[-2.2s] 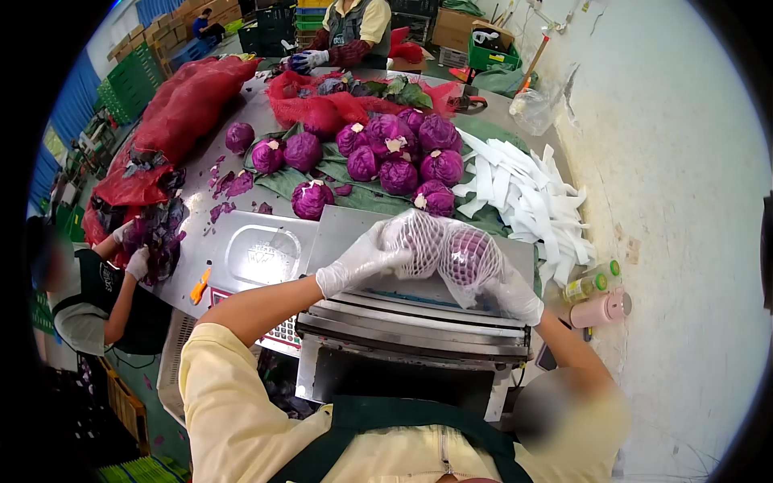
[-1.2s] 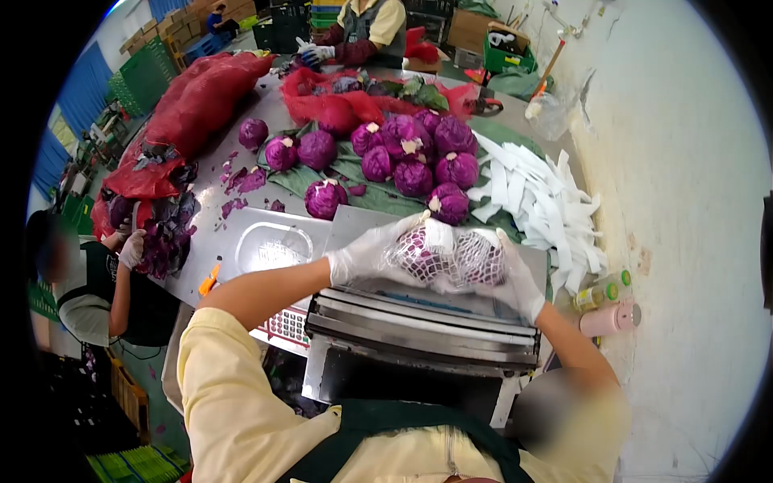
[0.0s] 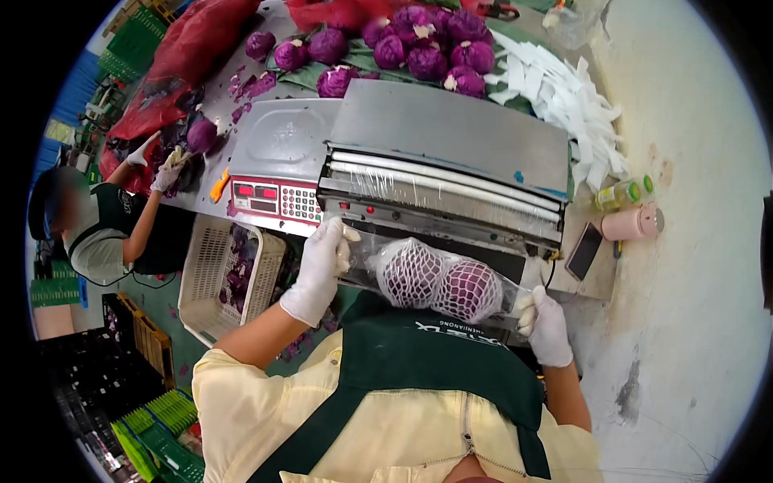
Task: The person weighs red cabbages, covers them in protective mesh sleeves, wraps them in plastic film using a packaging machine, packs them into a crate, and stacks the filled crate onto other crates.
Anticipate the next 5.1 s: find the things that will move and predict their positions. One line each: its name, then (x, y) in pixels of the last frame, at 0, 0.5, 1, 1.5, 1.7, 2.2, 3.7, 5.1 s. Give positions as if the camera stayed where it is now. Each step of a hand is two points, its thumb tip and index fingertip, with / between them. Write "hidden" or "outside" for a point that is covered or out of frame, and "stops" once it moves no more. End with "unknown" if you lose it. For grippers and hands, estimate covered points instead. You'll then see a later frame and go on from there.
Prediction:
pair of red cabbages in white mesh and film: (438, 281) (443, 317) (434, 372) (428, 430) (446, 455) outside outside (486, 473)
left hand: (336, 223)/(352, 240) (446, 316)/(449, 316) (457, 305)/(469, 320) (456, 379)/(459, 395) (483, 426)/(475, 435) (513, 418)/(523, 411) (497, 441)/(511, 446) (539, 427)/(556, 423)
right hand: (539, 291)/(522, 308) (465, 320)/(451, 308) (525, 346)/(486, 341) (491, 453)/(468, 442) (472, 476)/(487, 450) outside/(475, 477) outside outside

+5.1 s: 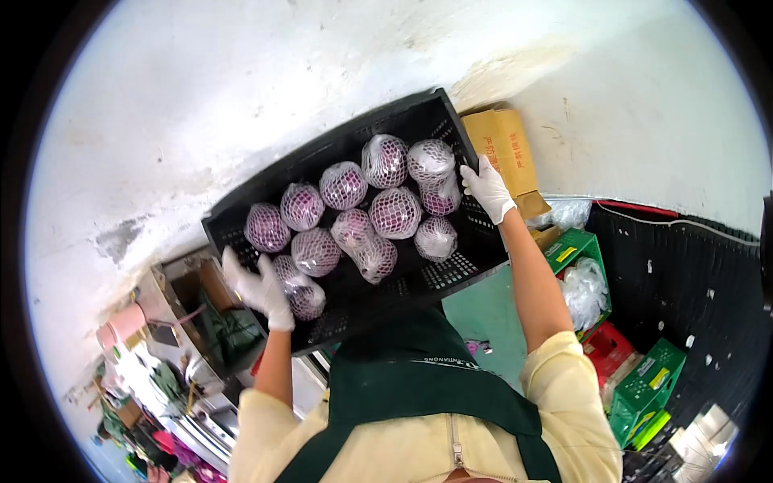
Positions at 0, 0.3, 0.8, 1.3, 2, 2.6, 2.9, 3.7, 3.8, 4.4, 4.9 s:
pair of red cabbages in white mesh and film: (435, 176) (436, 179) (512, 305) outside outside outside outside outside outside outside (684, 455)
black plastic folding crate: (360, 220) (362, 222) (405, 295) outside outside outside outside outside outside (683, 472) (694, 443)
left hand: (265, 254)/(236, 244) (247, 286)/(247, 283) (214, 297)/(230, 297) (179, 416)/(199, 397) outside outside outside outside outside unknown
right hand: (462, 167)/(471, 158) (466, 178)/(468, 180) (561, 369)/(547, 361) outside outside outside outside outside outside outside (682, 474)/(682, 472)

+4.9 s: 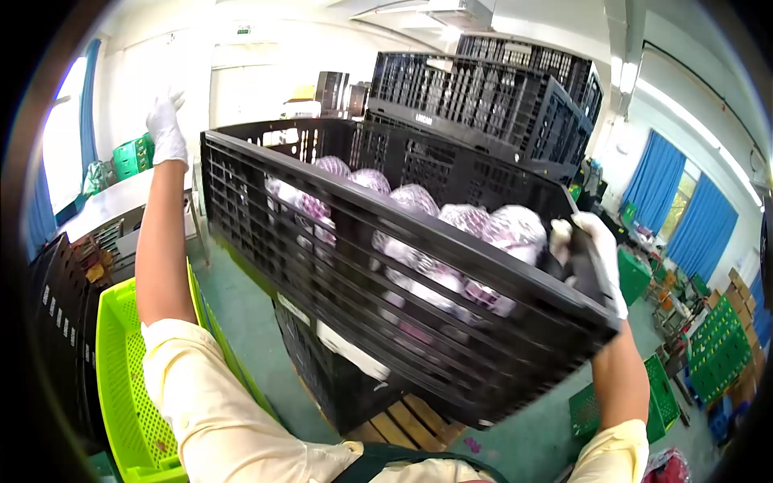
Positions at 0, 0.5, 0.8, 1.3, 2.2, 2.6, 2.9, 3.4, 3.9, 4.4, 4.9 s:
black plastic folding crate: (411, 260) (409, 242) (378, 220) (369, 203) (364, 180) (362, 191) (374, 196) (407, 213) (459, 208) stops
left hand: (171, 93)/(178, 89) (283, 123)/(285, 130) (274, 123)/(276, 122) (264, 116)/(249, 106) (271, 124)/(265, 116) (268, 132)/(261, 125) (277, 135)/(277, 130) (435, 350)/(412, 320) outside outside outside
right hand: (574, 217)/(563, 226) (552, 196)/(539, 179) (525, 170)/(512, 187) (473, 130)/(471, 139) (499, 160)/(497, 167) (494, 157)/(487, 164) (478, 152)/(474, 157) (503, 184)/(501, 190) (535, 178)/(532, 185) (470, 235)/(480, 202) outside

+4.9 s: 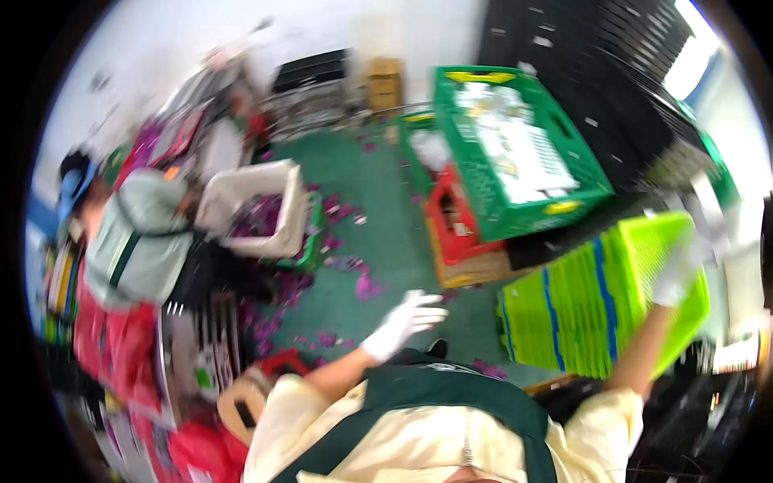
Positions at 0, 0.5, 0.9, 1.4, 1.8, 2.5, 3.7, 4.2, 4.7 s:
black plastic folding crate: (310, 70) (310, 70) (310, 70) (310, 70) (310, 70) (337, 73) (348, 87) (350, 85) (348, 79)
left hand: (417, 299)/(439, 306) (341, 260)/(358, 263) (315, 179)/(333, 179) (307, 155)/(328, 154) (293, 149)/(309, 142) (298, 73)/(308, 73) (348, 80)/(351, 74) (351, 70)/(348, 71) (336, 78)/(330, 79)
right hand: (656, 215)/(671, 185) (360, 191)/(362, 146) (356, 79)/(366, 61) outside (353, 19)/(350, 18) (364, 67)/(365, 69) (348, 85)/(350, 87) (354, 92)/(357, 94) (363, 79)/(363, 81)

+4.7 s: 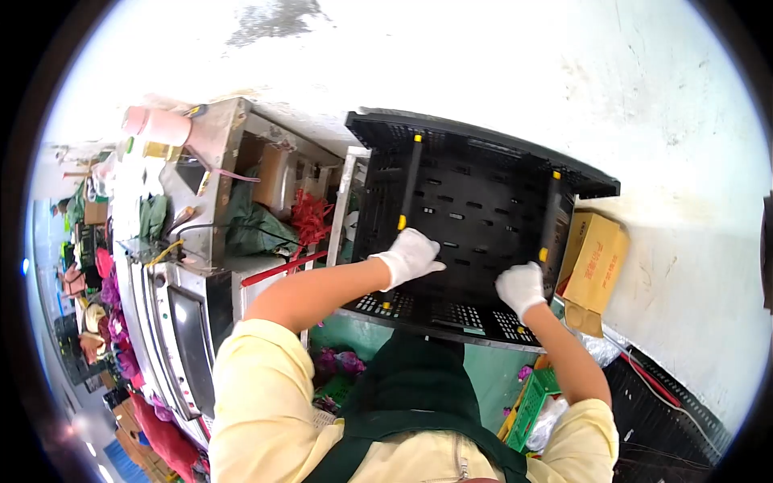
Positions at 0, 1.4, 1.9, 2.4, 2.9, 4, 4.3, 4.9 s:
black plastic folding crate: (465, 229) (377, 213) (377, 213) (377, 213) (377, 213) hidden hidden hidden
large red cabbage: hidden (130, 351) (130, 351) (128, 373) (170, 416) (174, 425) stops
left hand: (435, 270)/(417, 255) (143, 410)/(137, 413) (115, 357)/(109, 369) (119, 381)/(119, 396) (160, 424)/(162, 442) (169, 427)/(167, 437) (170, 434)/(176, 444) (207, 476)/(208, 478)
right hand: (508, 285)/(508, 282) (206, 259)/(220, 247) (225, 241)/(243, 231) (226, 243)/(239, 234) (229, 246)/(233, 237) (123, 217)/(127, 204) (92, 212)/(90, 209) (74, 219)/(81, 205)

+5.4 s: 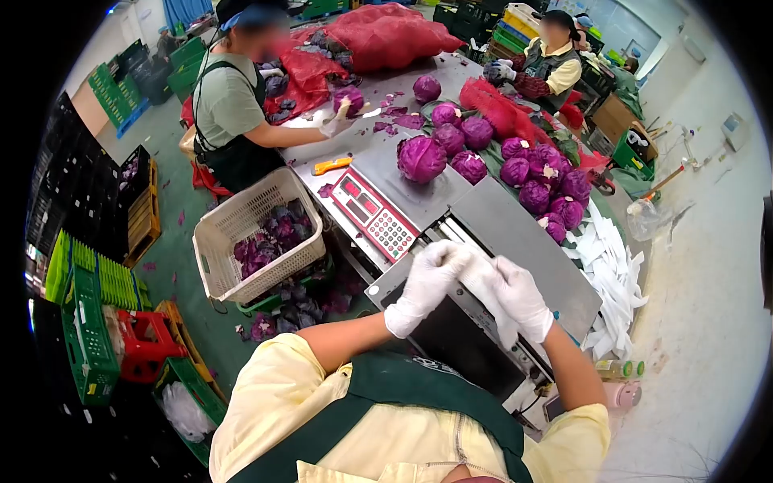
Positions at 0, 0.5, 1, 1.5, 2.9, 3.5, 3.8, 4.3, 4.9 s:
large red cabbage: (422, 158) (422, 158) (422, 158) (419, 148) (328, 104) (327, 96) (324, 89) stops
white foam mesh sleeve: (489, 293) (491, 337) (451, 285) (398, 289) (408, 280) (406, 275) (406, 270) (393, 256) (429, 250)
left hand: (470, 262)/(471, 252) (475, 259)/(474, 258) (430, 209)/(428, 211) (423, 149)/(408, 131) (339, 120)/(319, 101) (342, 132)/(340, 113) (341, 135)/(343, 127) (397, 122)/(390, 103) (431, 126)/(428, 100)
right hand: (484, 270)/(492, 275) (491, 264)/(487, 249) (443, 225)/(447, 219) (457, 229)/(454, 224) (452, 231)/(449, 228) (444, 225)/(443, 221) (446, 223)/(445, 219) (439, 219)/(438, 216) (454, 216)/(450, 216)

